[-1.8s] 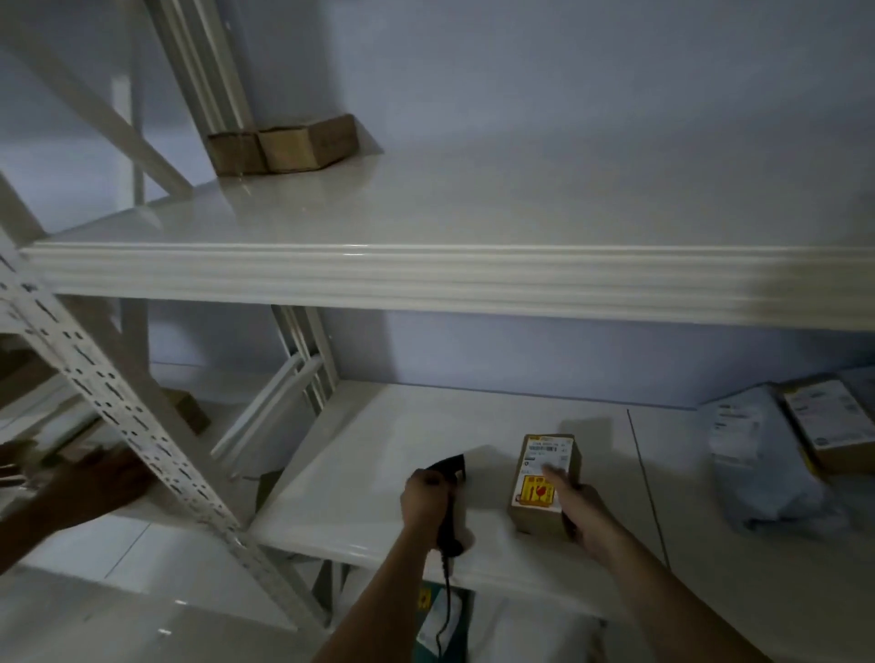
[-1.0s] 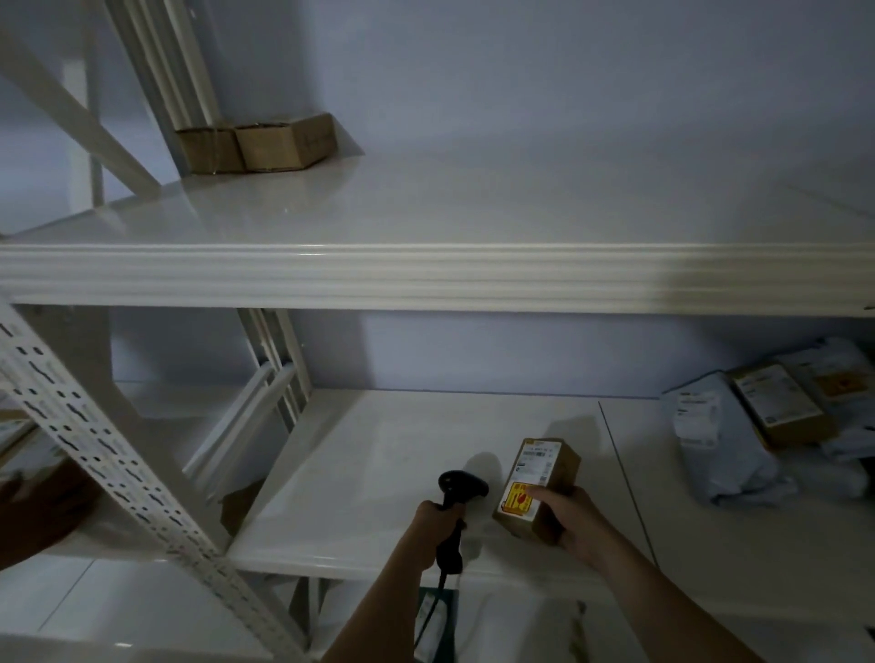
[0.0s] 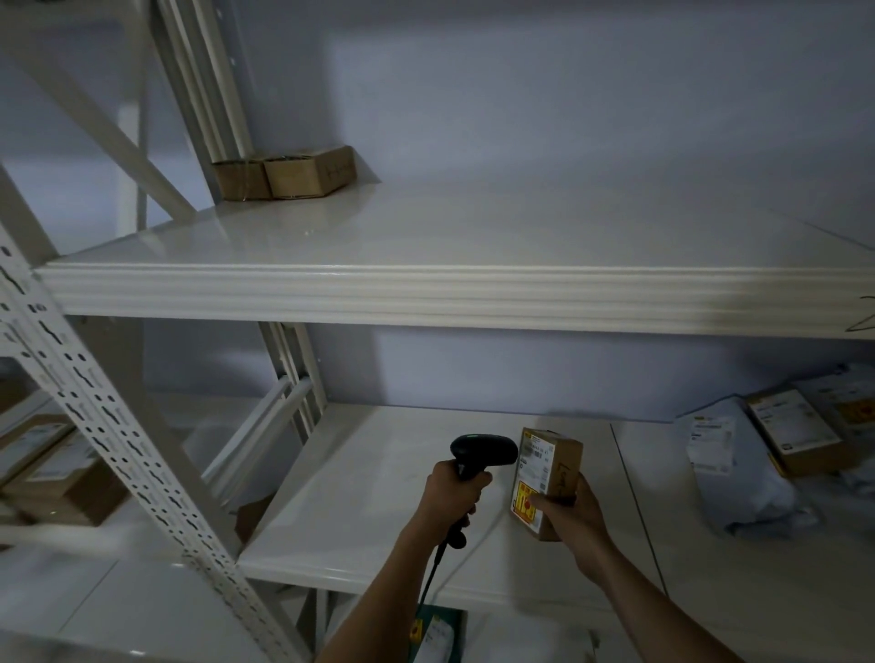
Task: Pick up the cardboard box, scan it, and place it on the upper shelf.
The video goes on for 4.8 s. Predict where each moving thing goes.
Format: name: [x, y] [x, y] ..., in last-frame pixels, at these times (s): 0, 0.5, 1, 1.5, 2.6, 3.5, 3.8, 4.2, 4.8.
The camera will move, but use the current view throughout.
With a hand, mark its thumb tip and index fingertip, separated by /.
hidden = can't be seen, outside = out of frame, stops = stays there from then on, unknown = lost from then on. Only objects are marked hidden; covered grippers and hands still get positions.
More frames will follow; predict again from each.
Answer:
black barcode scanner: [470, 478] [467, 481] [430, 525] [438, 516] [444, 501] stops
cardboard box with white label and yellow sticker: [545, 483] [548, 486] [541, 490] [545, 496] [435, 463] [118, 511] [46, 445] [132, 218] [256, 116]
left hand: [486, 477]/[482, 486] [483, 480]/[480, 484] [442, 533]/[435, 536] [443, 525]/[438, 529] [440, 459]/[435, 427] [222, 421]/[241, 336] [221, 372]/[216, 252] [240, 231]/[230, 132] [288, 131]/[297, 117]
right hand: [530, 499]/[547, 470] [531, 503]/[549, 477] [539, 491]/[535, 492] [552, 491]/[539, 493] [445, 453]/[447, 449] [250, 402]/[275, 419] [258, 348]/[284, 302] [273, 211]/[324, 181] [293, 110]/[356, 122]

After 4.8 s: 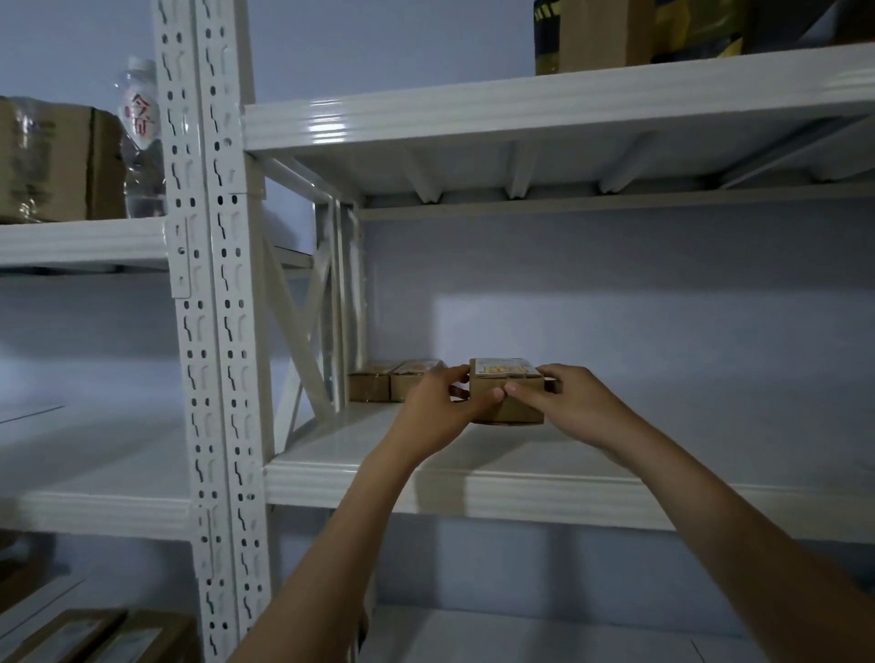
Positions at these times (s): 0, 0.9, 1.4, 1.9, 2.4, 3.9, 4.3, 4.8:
cardboard box with white label and yellow sticker: [505, 390] [461, 390] [456, 383] stops
left hand: [500, 389]/[491, 376] [445, 388]/[437, 379] [439, 380]/[427, 377] [444, 386]/[434, 364] [537, 396]/[529, 376] outside outside outside
right hand: [505, 378]/[516, 374] [472, 385]/[475, 377] [460, 379]/[470, 369] [464, 378]/[481, 359] [551, 394]/[565, 370] outside outside outside

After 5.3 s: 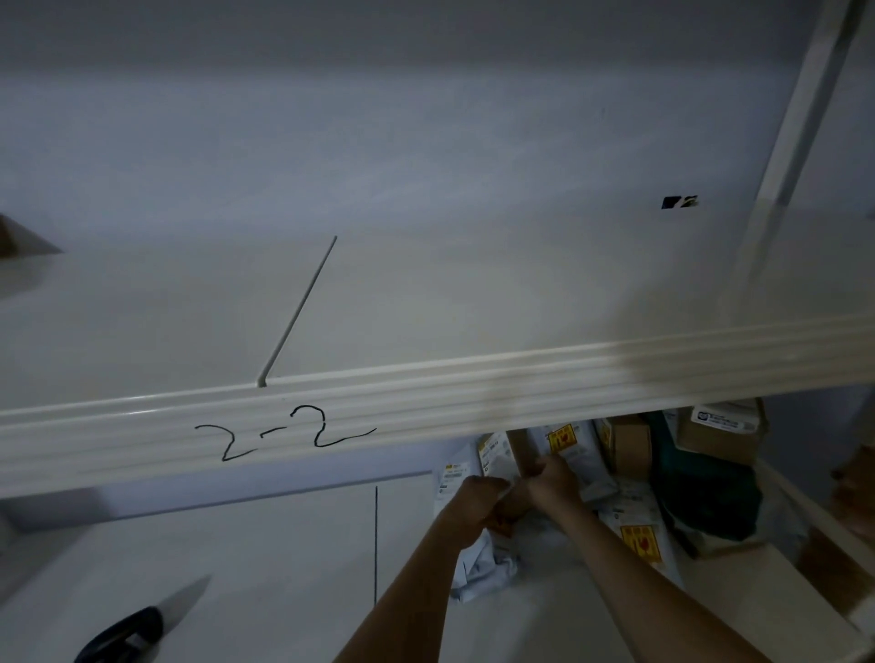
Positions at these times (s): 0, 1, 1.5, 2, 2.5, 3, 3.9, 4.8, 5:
black barcode scanner: [123, 640] [123, 640] [123, 640] outside outside outside outside outside outside
cardboard box with white label: [505, 468] [363, 543] [182, 645] [204, 609] [199, 594] [112, 656] outside [140, 662] outside
left hand: [507, 490]/[517, 497] [352, 563]/[341, 523] outside outside outside outside outside outside outside
right hand: [521, 479]/[530, 465] [362, 554]/[368, 541] [166, 662]/[201, 629] [180, 630]/[212, 602] [181, 586]/[218, 582] outside/[140, 631] outside/[114, 640] [127, 657]/[156, 653] [150, 650]/outside

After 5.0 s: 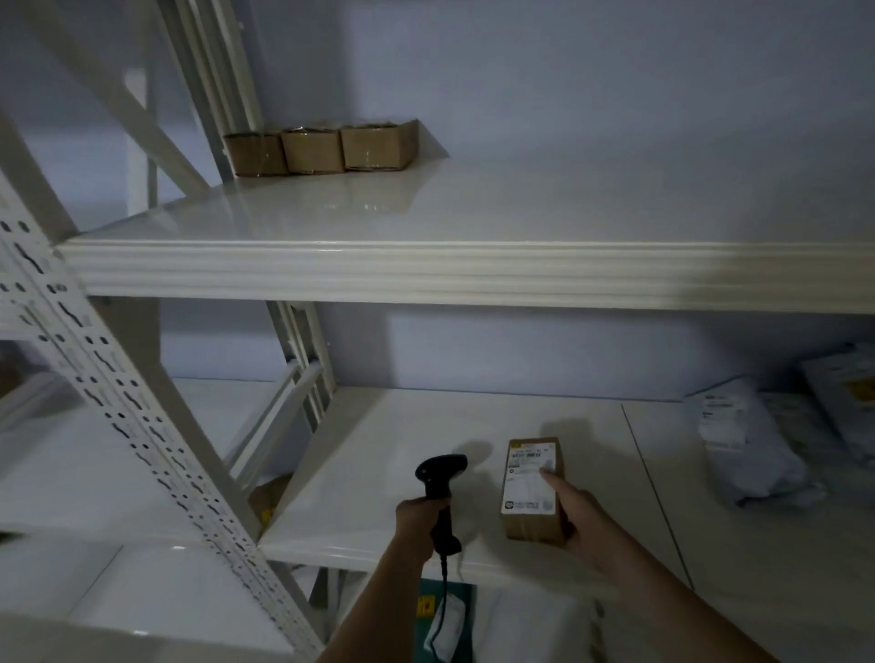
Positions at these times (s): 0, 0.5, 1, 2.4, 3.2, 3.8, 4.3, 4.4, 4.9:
black barcode scanner: [439, 499] [441, 495] [451, 515] [437, 482] stops
cardboard box with white label: [533, 489] [538, 484] [549, 451] [404, 271] [450, 176] [435, 149] [429, 141] stops
left hand: [452, 507]/[447, 509] [443, 501]/[439, 507] [481, 447]/[472, 439] [378, 260]/[381, 186] [423, 181]/[413, 141] [368, 158]/[406, 115] [372, 154]/[398, 116] [374, 152]/[399, 117] [383, 158]/[401, 111]
right hand: [536, 474]/[526, 486] [541, 470]/[534, 480] [560, 442]/[546, 445] [395, 245]/[406, 274] [440, 174]/[479, 138] [444, 164]/[464, 123] [439, 154]/[454, 120] [442, 155]/[456, 125] [444, 148]/[458, 129]

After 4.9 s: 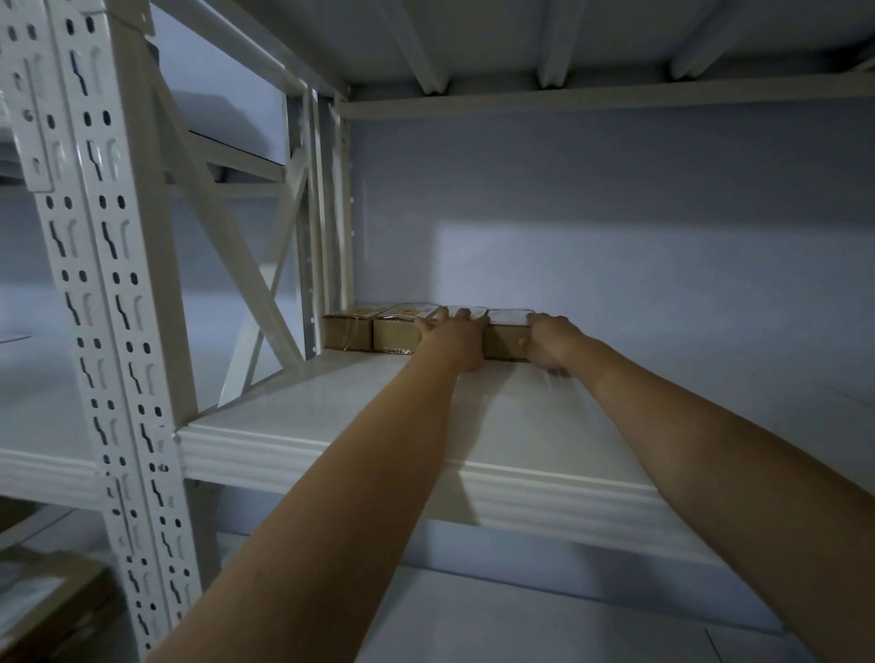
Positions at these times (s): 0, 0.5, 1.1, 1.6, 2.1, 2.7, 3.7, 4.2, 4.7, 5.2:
left hand: [466, 349]/[483, 310] [531, 344]/[525, 319] outside outside outside outside outside outside outside outside
right hand: [520, 342]/[530, 325] [583, 346]/[603, 327] outside outside outside outside outside outside outside outside

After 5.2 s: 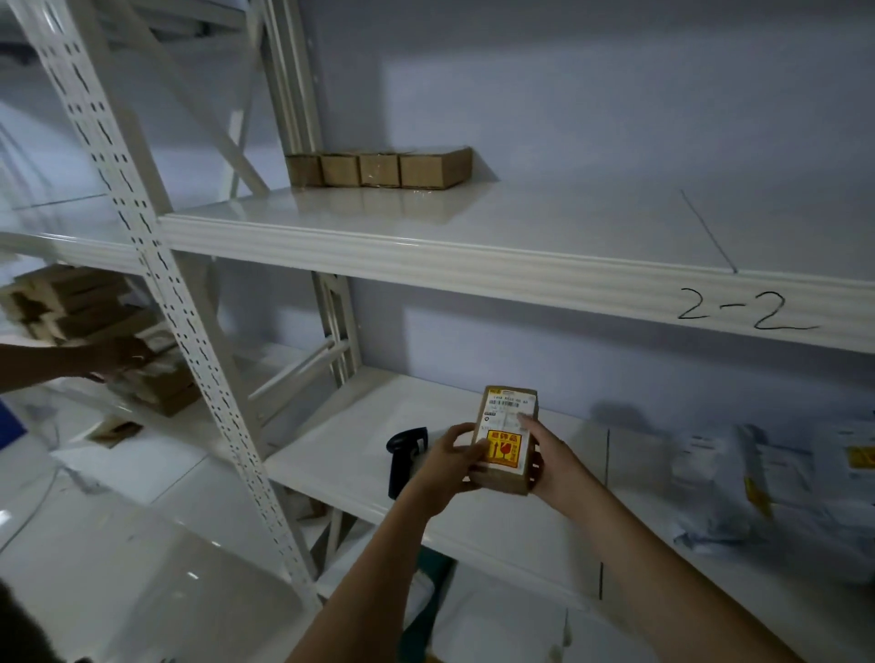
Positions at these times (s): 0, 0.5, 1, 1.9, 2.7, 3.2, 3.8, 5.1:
black barcode scanner: [403, 459] [408, 465] [406, 473] [406, 445] [425, 428] [424, 428] [421, 430] [418, 472]
cardboard box with label and two yellow stickers: [503, 437] [478, 420] [474, 424] [465, 454] [482, 437] [481, 442] [480, 441] [476, 458]
left hand: [487, 445]/[482, 430] [416, 429]/[415, 432] [416, 459]/[403, 463] [412, 436]/[407, 443] [425, 424]/[421, 431] [425, 424]/[422, 432] [423, 425]/[419, 432] [409, 464]/[398, 464]
right hand: [513, 420]/[501, 430] [473, 411]/[473, 419] [476, 417]/[469, 419] [453, 460]/[483, 452] [465, 449]/[487, 431] [464, 451]/[489, 436] [463, 450]/[485, 435] [477, 440]/[489, 450]

